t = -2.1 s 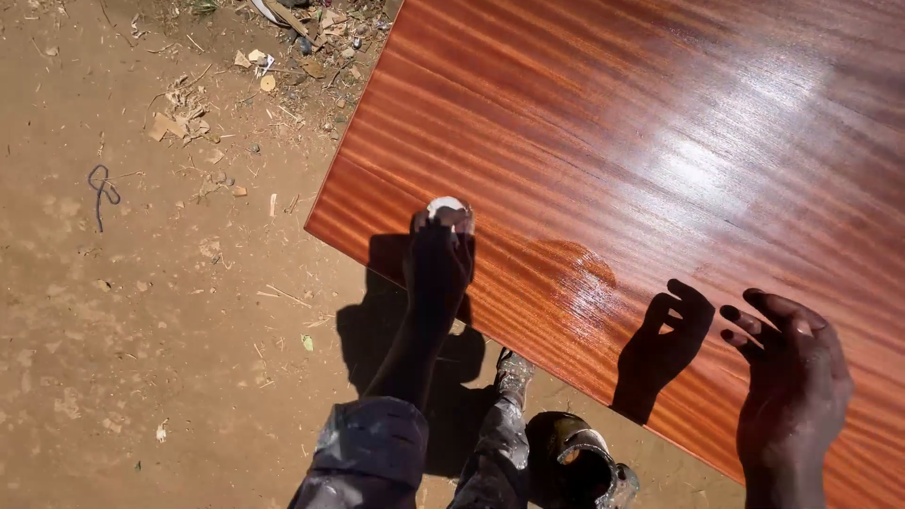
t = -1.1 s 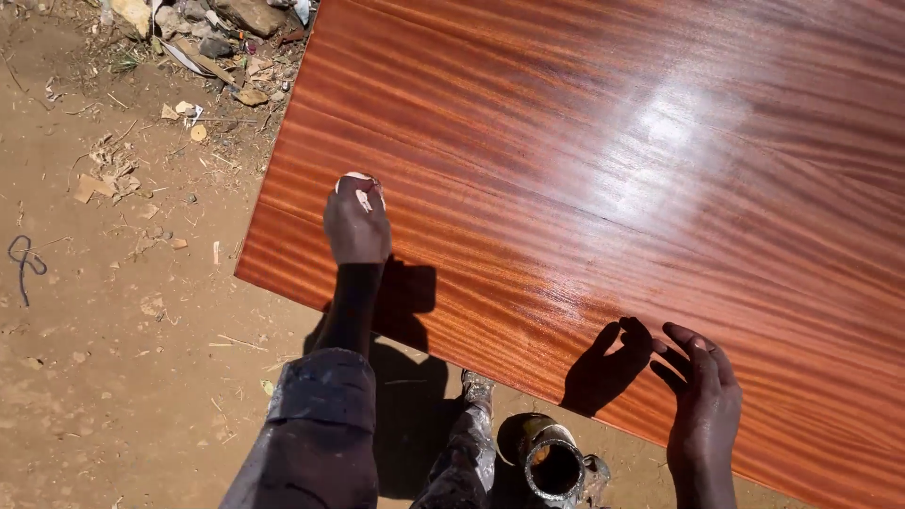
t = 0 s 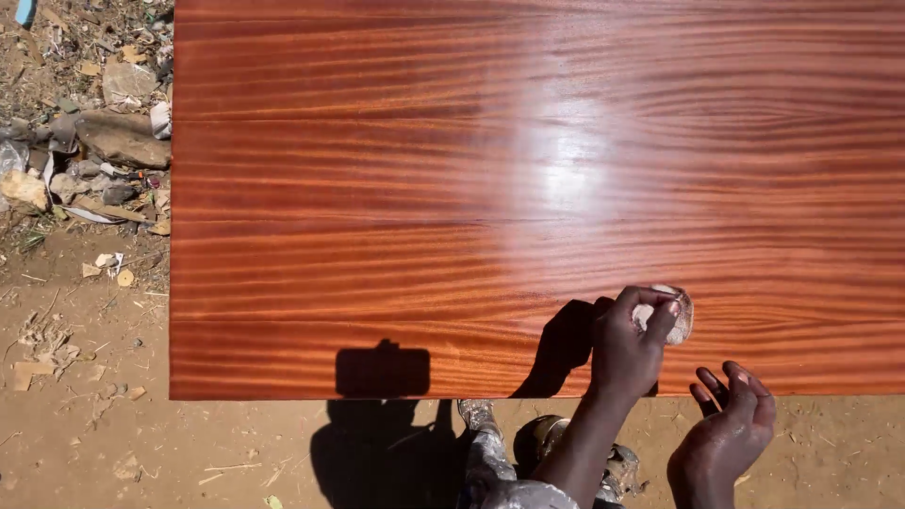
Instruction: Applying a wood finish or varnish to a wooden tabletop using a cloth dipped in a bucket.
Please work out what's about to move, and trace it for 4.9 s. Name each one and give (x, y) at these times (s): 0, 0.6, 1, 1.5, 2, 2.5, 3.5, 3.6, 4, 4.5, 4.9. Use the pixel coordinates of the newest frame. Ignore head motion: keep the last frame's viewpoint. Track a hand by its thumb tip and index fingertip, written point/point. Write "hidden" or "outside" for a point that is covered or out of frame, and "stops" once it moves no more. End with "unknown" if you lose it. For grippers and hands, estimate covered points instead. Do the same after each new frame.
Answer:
white stained cloth pad: (666, 314) outside (552, 440) (597, 466) (595, 481) (365, 191) (326, 189) (517, 177) (191, 174) (451, 122) (334, 112)
left hand: (673, 304)/(669, 305) (601, 498)/(595, 502) (559, 456)/(556, 438) (586, 449)/(586, 455) (582, 485)/(573, 450) (358, 196)/(358, 192) (345, 199)/(341, 186) (512, 212)/(511, 187) (211, 173)/(211, 170) (455, 149)/(458, 135) (347, 111)/(347, 111)
right hand: (741, 380)/(741, 377) (659, 487)/(649, 487) (625, 487)/(616, 484) (658, 485)/(649, 485) unknown

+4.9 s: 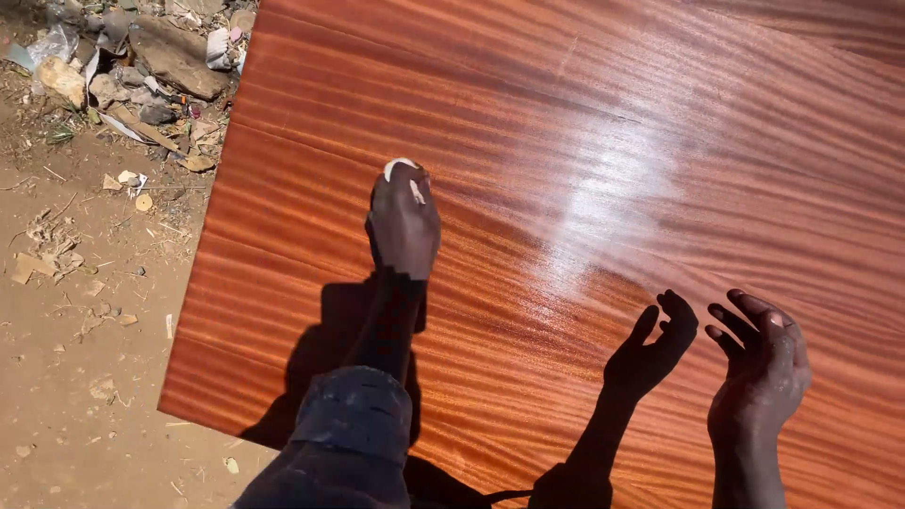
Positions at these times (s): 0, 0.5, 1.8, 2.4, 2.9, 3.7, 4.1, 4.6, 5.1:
white stained cloth pad: (404, 174) (312, 115) (612, 127) (229, 2) outside outside (508, 90) (479, 283) outside
left hand: (420, 178)/(419, 177) (323, 122)/(327, 117) (574, 135)/(589, 122) outside outside (399, 14)/(406, 2) (517, 89)/(518, 90) (486, 285)/(487, 281) outside
right hand: (770, 311)/(749, 299) (773, 289)/(750, 282) (673, 177)/(662, 171) (584, 206)/(577, 200) (548, 204)/(536, 196) (558, 149)/(547, 147) (585, 202)/(573, 197) (544, 330)/(531, 324) outside

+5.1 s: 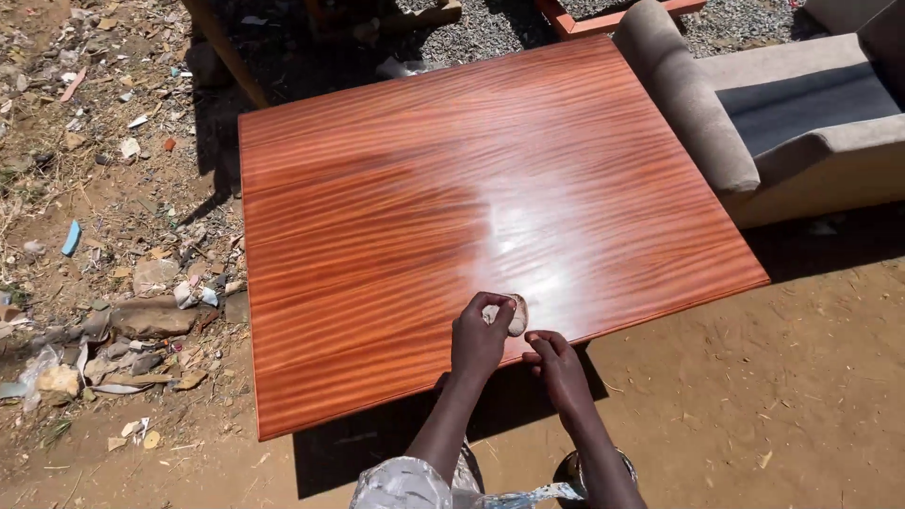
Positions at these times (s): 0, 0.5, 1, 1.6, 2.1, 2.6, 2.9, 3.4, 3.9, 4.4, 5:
white stained cloth pad: (508, 314) outside outside outside outside outside outside outside (661, 502) hidden hidden
left hand: (512, 303)/(510, 311) outside outside outside outside outside outside outside (650, 492)/(651, 495) (588, 467)/(584, 479) unknown
right hand: (533, 339)/(525, 338) outside outside outside outside outside outside (848, 449)/(824, 448) (681, 454)/(680, 460) (647, 459)/(648, 465) unknown

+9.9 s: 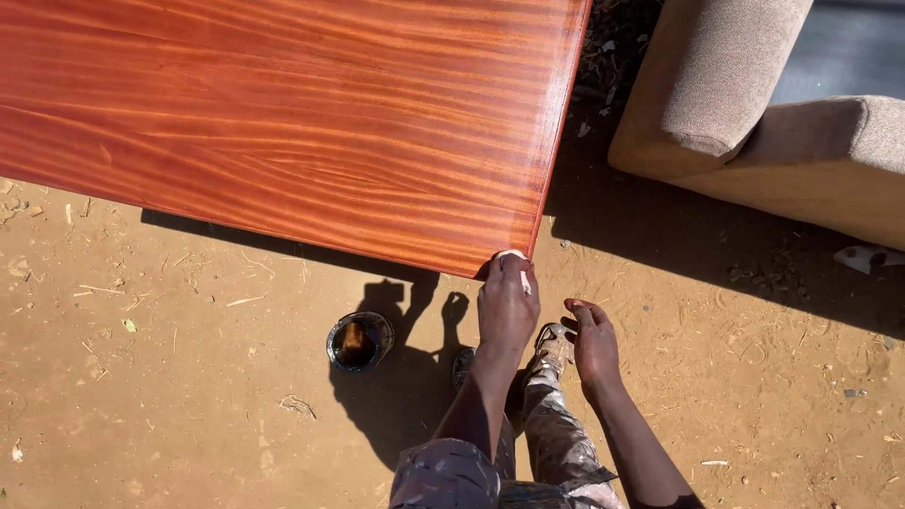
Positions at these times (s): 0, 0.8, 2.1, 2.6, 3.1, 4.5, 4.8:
white stained cloth pad: (515, 266) (594, 272) outside outside outside (307, 358) (291, 372)
paint-spattered varnish bucket: (359, 341) (359, 341) (359, 341) (359, 341) (359, 341) (348, 336) (339, 354)
left hand: (514, 269)/(515, 268) (607, 282)/(603, 278) outside outside outside (314, 359)/(308, 348) (295, 377)/(296, 359)
right hand: (574, 306)/(565, 306) (680, 282)/(644, 291) outside outside outside (381, 339)/(379, 342) (374, 365)/(369, 373)

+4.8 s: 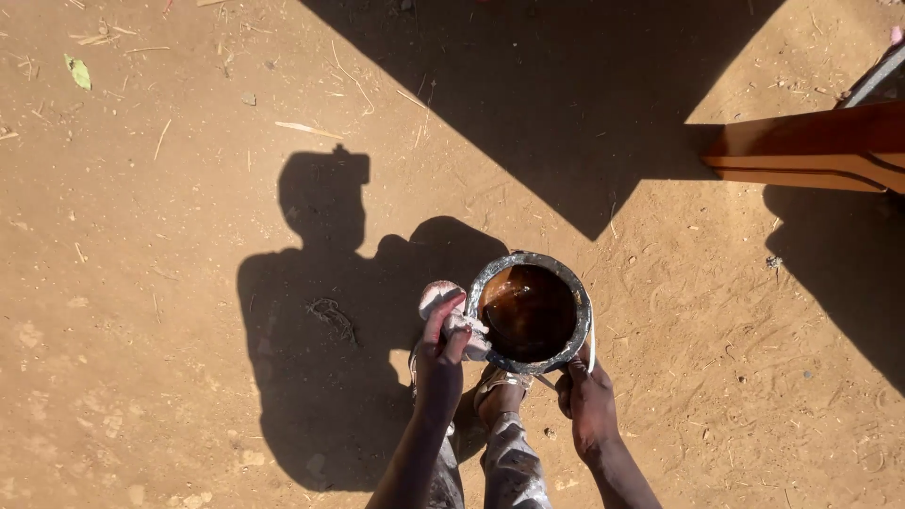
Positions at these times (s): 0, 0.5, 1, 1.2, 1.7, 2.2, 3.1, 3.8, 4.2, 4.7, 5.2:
white stained cloth pad: (451, 317) outside hidden hidden outside outside hidden hidden hidden hidden hidden
paint-spattered varnish bucket: (529, 312) (664, 466) hidden outside outside outside hidden hidden hidden hidden hidden
left hand: (461, 329)/(464, 295) outside/(498, 474) unknown
right hand: (574, 351)/(567, 363) outside/(661, 493) outside outside outside outside outside unknown

